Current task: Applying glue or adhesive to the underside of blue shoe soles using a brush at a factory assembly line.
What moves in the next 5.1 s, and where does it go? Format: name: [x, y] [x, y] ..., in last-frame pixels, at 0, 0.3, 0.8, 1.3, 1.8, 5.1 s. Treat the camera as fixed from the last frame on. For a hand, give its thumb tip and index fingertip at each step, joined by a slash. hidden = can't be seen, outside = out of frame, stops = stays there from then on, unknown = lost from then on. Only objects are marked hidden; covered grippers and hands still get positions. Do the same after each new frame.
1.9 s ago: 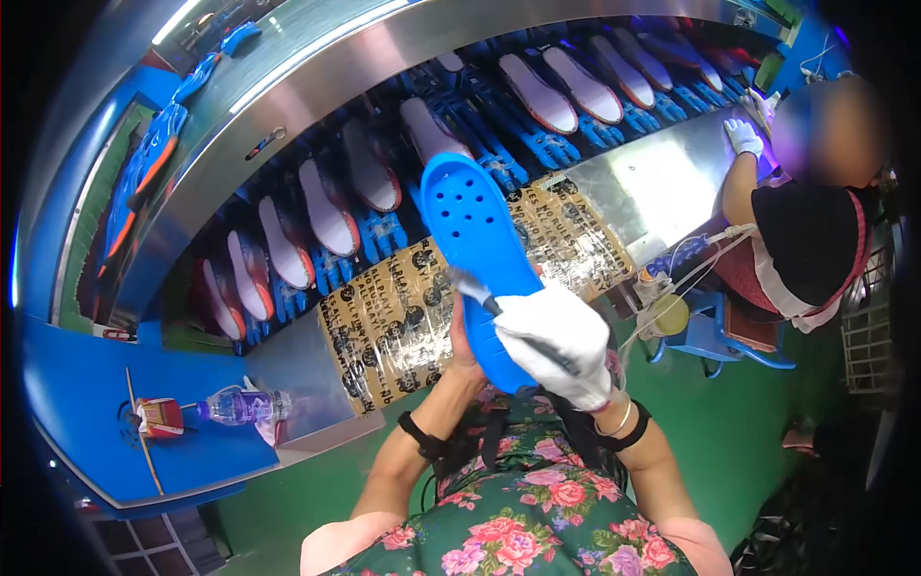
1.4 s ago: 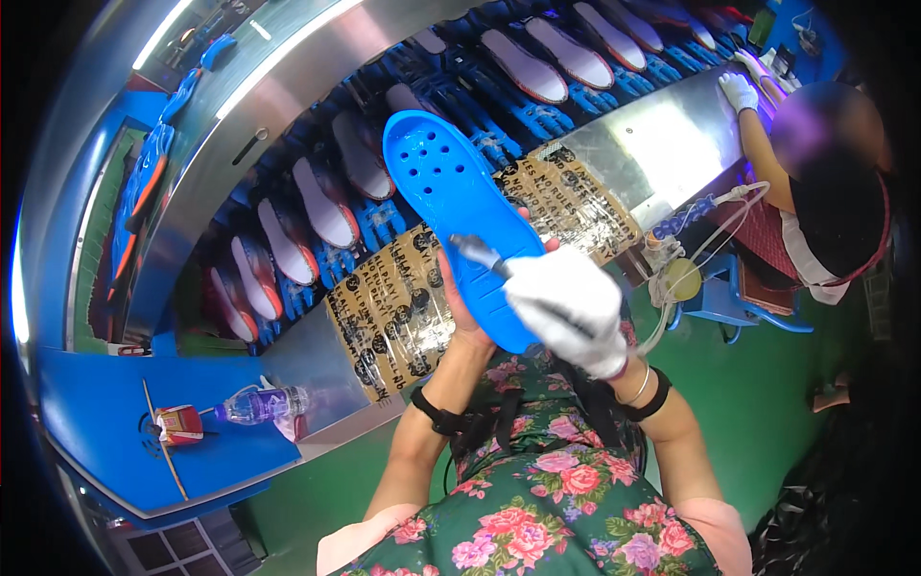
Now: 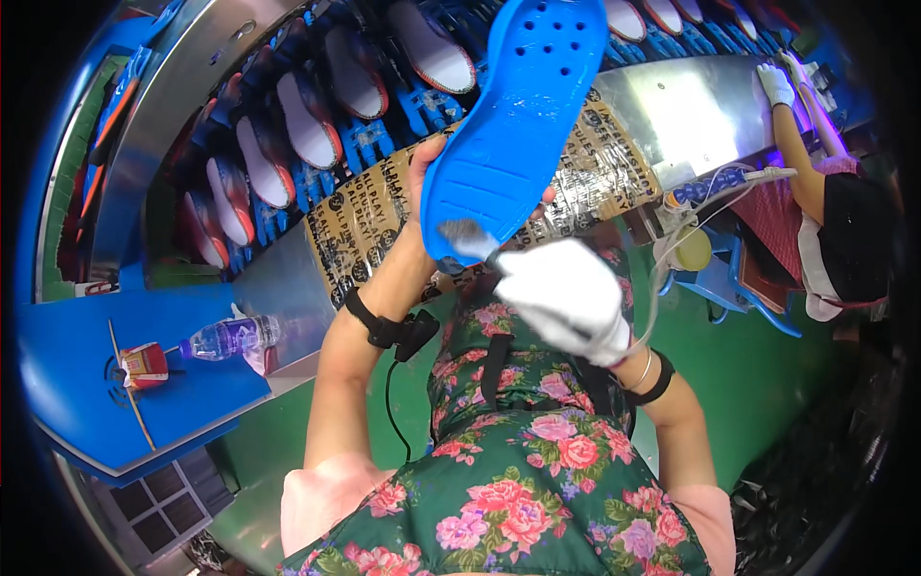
blue shoe sole: [514, 130] [537, 144] [543, 171] [520, 177] [94, 143] hidden
glue brush with tube: [511, 268] [542, 253] [510, 308] [614, 146] [589, 209] [588, 202]
left hand: [429, 128]/[533, 128] [446, 132]/[545, 143] [470, 142]/[546, 158] [460, 170]/[539, 177] [59, 228]/[128, 76] unknown
right hand: [519, 297]/[510, 285] [540, 288]/[534, 276] [526, 325]/[514, 316] [594, 171]/[594, 153] [580, 218]/[580, 196] [556, 187]/[553, 174]

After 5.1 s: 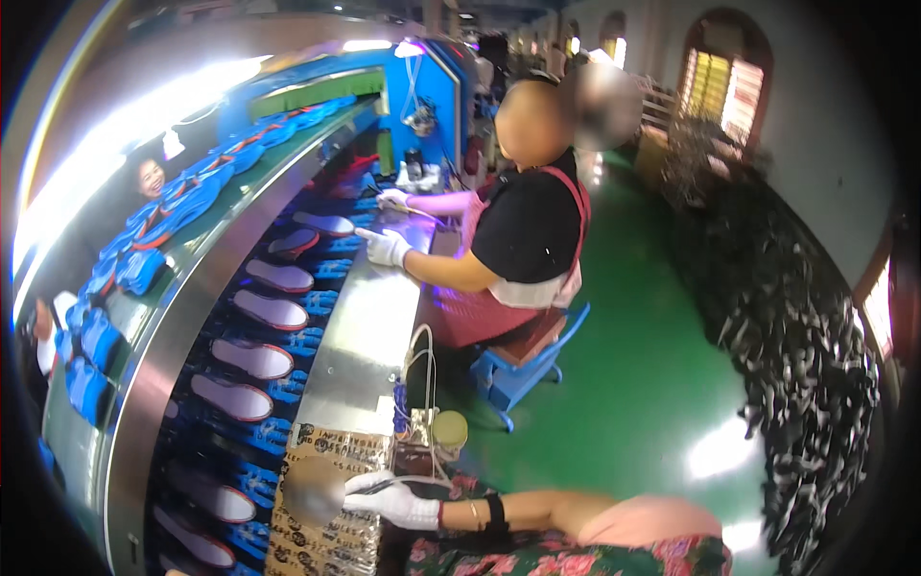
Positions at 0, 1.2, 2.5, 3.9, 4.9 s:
blue shoe sole: [83, 389] [83, 389] [83, 389] [75, 391] [144, 269]
right hand: [344, 503]/[337, 497] [349, 502]/[341, 494] [350, 492]/[342, 486] [353, 491]/[345, 484] [349, 481]/[343, 477]

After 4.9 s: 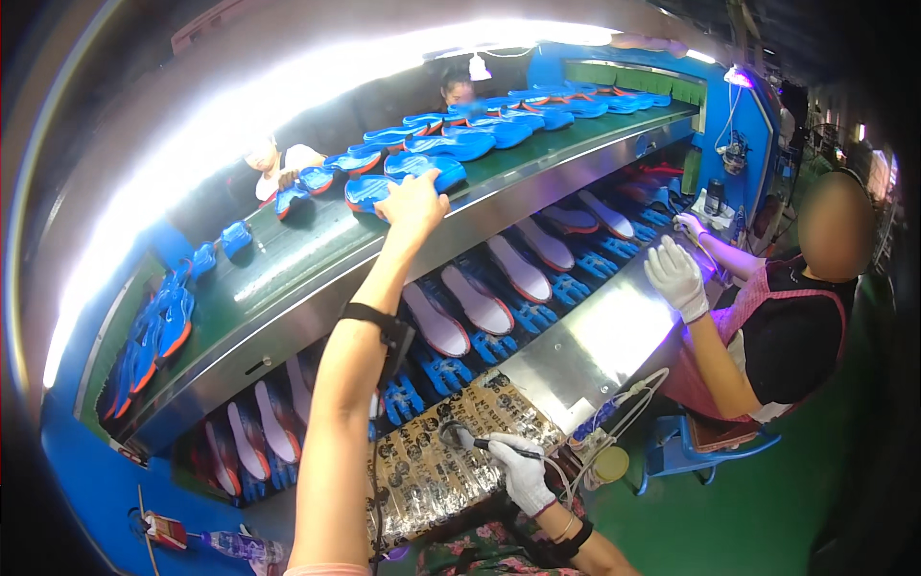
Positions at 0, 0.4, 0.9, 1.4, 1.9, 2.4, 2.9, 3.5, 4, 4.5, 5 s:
glue brush with tube: [494, 446] [490, 443] [481, 445] [488, 439] [450, 440] [452, 457] [434, 444] [438, 444] [419, 492] [433, 477] [421, 514]
blue shoe sole: [370, 192] [355, 207] [236, 326] [264, 384] [416, 487] [438, 478] [427, 478] [420, 468] [415, 470] [403, 469] [383, 464]
blue shoe sole: [424, 173] [409, 190] stops
left hand: [444, 204]/[431, 175] [373, 229]/[345, 219] [227, 349]/[224, 344] [276, 386]/[274, 369] [396, 497]/[428, 474] [397, 462]/[442, 442] [394, 469]/[448, 446] [381, 462]/[434, 431] [379, 465]/[435, 439] [362, 457]/[421, 430] [340, 448]/[420, 427]
right hand: [495, 444]/[493, 437] [489, 443]/[487, 434] [480, 442]/[478, 433] [484, 436]/[482, 428] [456, 440]/[451, 428] [446, 465]/[444, 448] [433, 451]/[424, 442] [435, 459]/[431, 449] [429, 499]/[414, 489] [434, 495]/[424, 483] [428, 521]/[416, 513]

